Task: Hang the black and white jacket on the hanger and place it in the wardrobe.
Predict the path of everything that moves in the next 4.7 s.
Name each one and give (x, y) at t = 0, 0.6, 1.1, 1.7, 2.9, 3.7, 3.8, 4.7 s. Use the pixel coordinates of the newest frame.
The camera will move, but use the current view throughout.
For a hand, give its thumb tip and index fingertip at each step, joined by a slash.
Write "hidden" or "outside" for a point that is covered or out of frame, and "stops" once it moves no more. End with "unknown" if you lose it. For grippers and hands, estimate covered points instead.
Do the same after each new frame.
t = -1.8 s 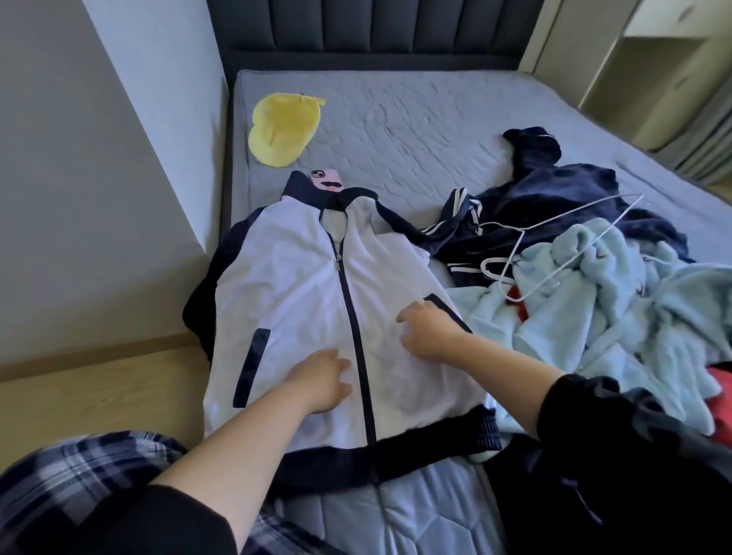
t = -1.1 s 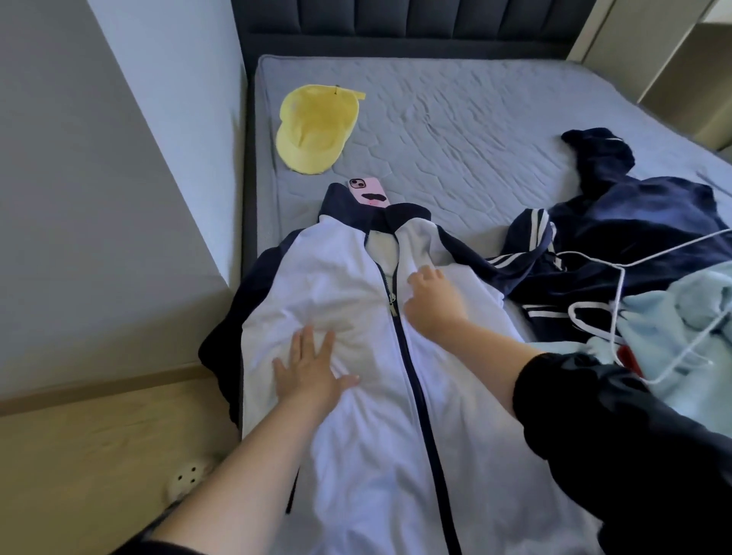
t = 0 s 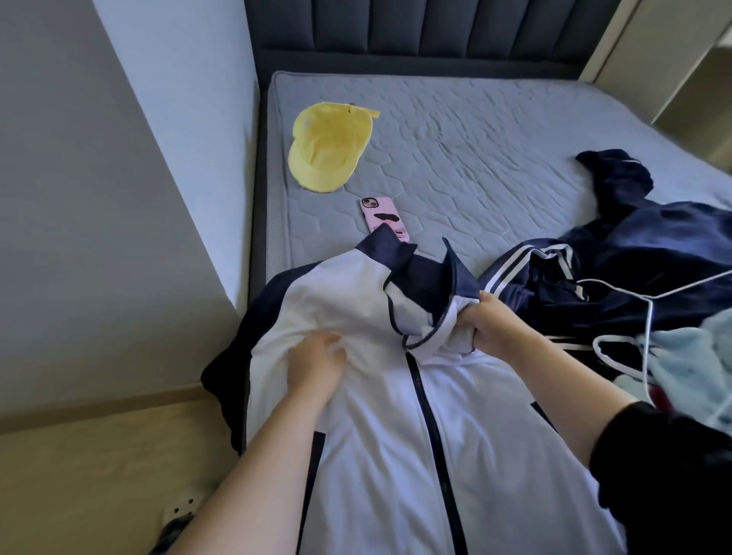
black and white zip jacket: (426, 412) (407, 442) (398, 455) (401, 462) (429, 498) (432, 493) (434, 493) (429, 488)
left hand: (336, 341)/(331, 325) (353, 328)/(356, 316) (279, 286)/(305, 291) (298, 314)/(304, 326) (320, 328)/(328, 338) (282, 320)/(297, 321) (281, 320)/(296, 324) (327, 341)/(317, 326)
right hand: (457, 330)/(435, 313) (397, 342)/(398, 335) (369, 359)/(351, 366) (389, 334)/(389, 348) (439, 378)/(463, 381) (478, 385)/(475, 392) (483, 371)/(473, 376) (417, 348)/(423, 359)

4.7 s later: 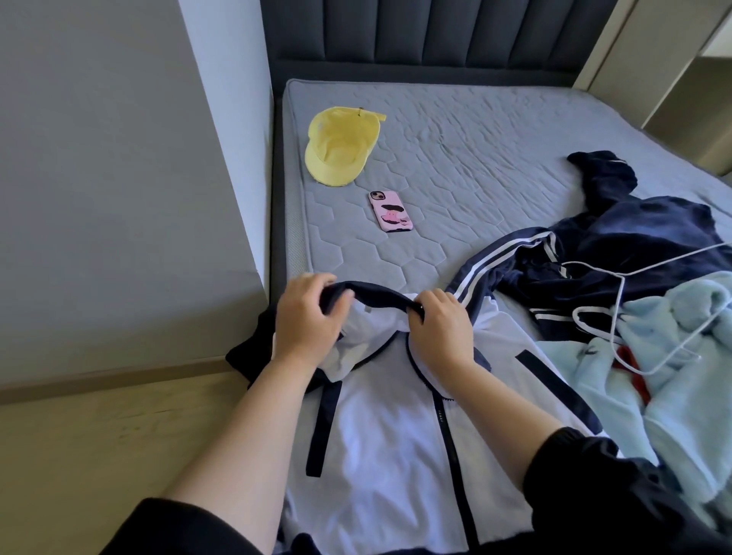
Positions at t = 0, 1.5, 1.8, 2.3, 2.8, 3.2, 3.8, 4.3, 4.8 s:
black and white zip jacket: (429, 412) (451, 436) (448, 440) (443, 437) (448, 440) (453, 434) (498, 434) (471, 430) (441, 424)
white wire hanger: (654, 292) (639, 293) (522, 322) (473, 333) (464, 329) (486, 266) (492, 215) (458, 96) (387, 99)
left hand: (345, 297)/(337, 287) (358, 377)/(370, 361) (348, 376)/(366, 360) (341, 379)/(349, 362) (336, 365)/(332, 383) (269, 327)/(283, 313) (438, 148)/(439, 165) (384, 75)/(359, 85) (281, 130)/(267, 126)
right hand: (419, 306)/(424, 315) (553, 332)/(546, 309) (438, 323)/(431, 302) (487, 333)/(489, 304) (449, 288)/(481, 305) (510, 216)/(533, 254) (494, 140)/(534, 196) (539, 96)/(519, 107) (460, 266)/(479, 282)

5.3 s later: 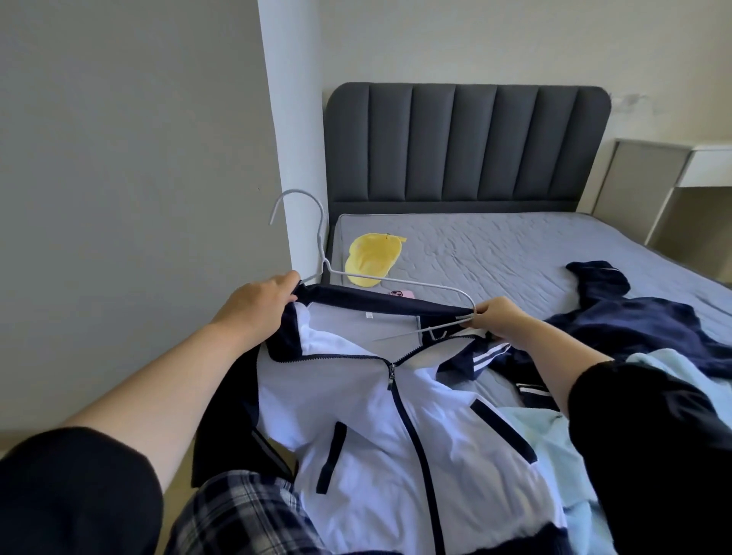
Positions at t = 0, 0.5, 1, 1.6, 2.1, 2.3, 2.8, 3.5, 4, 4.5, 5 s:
black and white zip jacket: (406, 429) (412, 411) (402, 385) (388, 372) (301, 274) (176, 208) outside outside (164, 78) (443, 282) (413, 435)
white wire hanger: (337, 280) (374, 300) (315, 225) (310, 199) (221, 50) outside outside outside outside (405, 30) (418, 295)
left hand: (285, 293)/(280, 294) (317, 311)/(327, 306) (269, 243)/(267, 244) (267, 219)/(268, 220) (133, 54)/(141, 53) outside outside outside outside (309, 86)/(300, 101) (361, 310)/(348, 316)
right hand: (467, 328)/(467, 331) (418, 283)/(420, 283) (445, 229)/(455, 221) (390, 185)/(379, 194) (349, 62)/(352, 41) outside (69, 13)/(85, 28) (133, 27)/(146, 49) outside (523, 61)/(520, 68) (471, 303)/(467, 307)

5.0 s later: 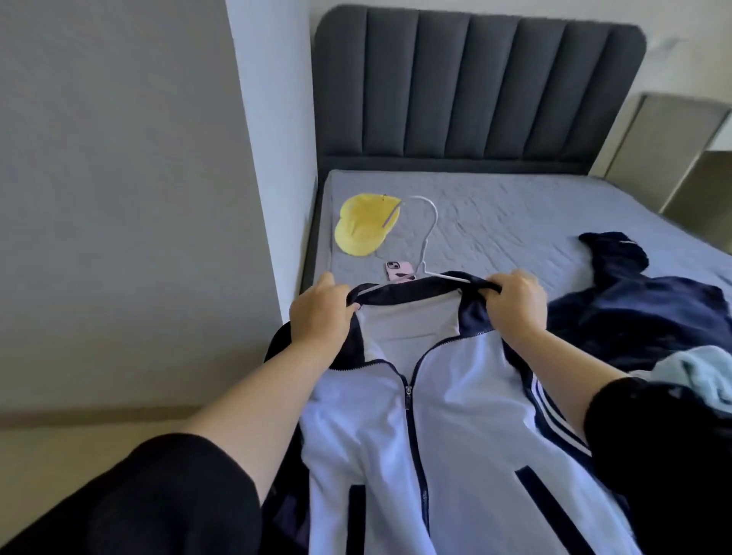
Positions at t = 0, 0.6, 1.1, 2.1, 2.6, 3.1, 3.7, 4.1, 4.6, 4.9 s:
black and white zip jacket: (415, 458) (419, 462) (417, 459) (412, 448) (415, 447) (411, 435) (414, 443) (417, 444) (408, 431) (406, 418)
white wire hanger: (423, 278) (389, 304) (389, 304) (389, 304) (389, 304) (389, 304) (389, 304) (389, 304) (384, 287) (366, 258)
left hand: (353, 297)/(337, 305) (379, 391)/(373, 370) (389, 422)/(375, 390) (407, 431)/(393, 438) (414, 412)/(409, 377) (413, 411)/(407, 378) (412, 411)/(406, 378) (412, 412)/(407, 380) (366, 323)/(361, 297) (335, 264)/(331, 278)
right hand: (488, 290)/(482, 294) (416, 380)/(427, 390) (405, 404)/(413, 406) (404, 341)/(403, 338) (411, 343)/(409, 340) (409, 295)/(405, 292) (431, 305)/(428, 306) (425, 330)/(437, 325) (431, 302)/(436, 299) (426, 271)/(432, 267)

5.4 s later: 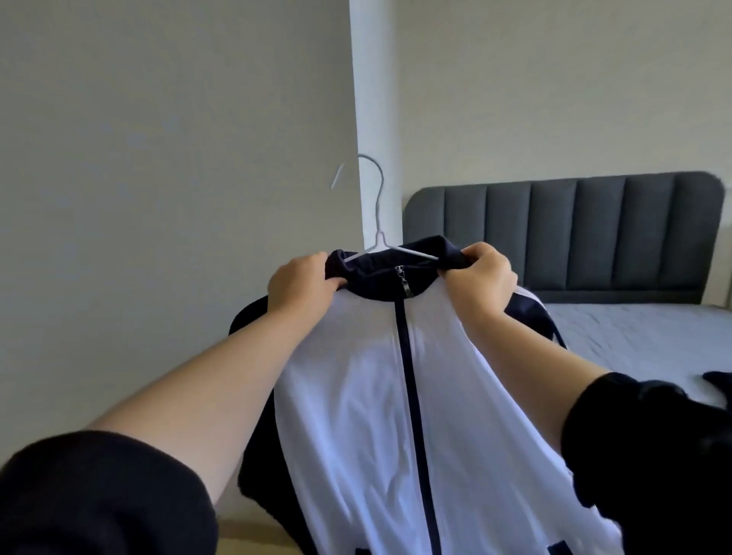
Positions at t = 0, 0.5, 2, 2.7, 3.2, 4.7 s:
black and white zip jacket: (416, 423) (245, 307) (157, 451) (68, 390) outside outside
white wire hanger: (381, 248) (236, 94) (98, 265) outside outside outside
left hand: (337, 268)/(316, 268) (127, 100)/(112, 108) (17, 314)/(9, 305) outside outside outside
right hand: (450, 261)/(451, 253) (300, 128)/(304, 104) (158, 284)/(168, 285) (56, 244)/(64, 240) outside outside

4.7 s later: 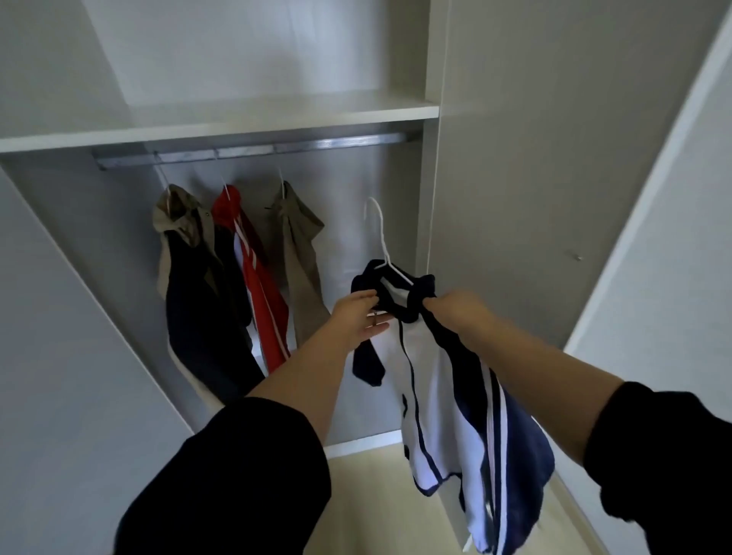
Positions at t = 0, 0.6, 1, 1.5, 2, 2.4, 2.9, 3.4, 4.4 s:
black and white zip jacket: (440, 400) (376, 317) (360, 280) (363, 288) (349, 299) (347, 293) (347, 293) (347, 293) hidden
white wire hanger: (389, 267) (350, 197) (325, 169) (319, 178) (319, 182) (318, 181) (318, 181) hidden hidden
left hand: (374, 300)/(379, 294) (327, 221)/(334, 218) (291, 187)/(293, 164) (280, 181)/(276, 147) (288, 185)/(283, 156) (305, 218)/(302, 205) (378, 270)/(390, 244) outside unknown
right hand: (421, 297)/(430, 313) (361, 218)/(364, 228) (333, 188)/(339, 195) (330, 200)/(330, 208) (322, 213)/(323, 218) (340, 233)/(338, 235) (417, 290)/(421, 272) outside unknown

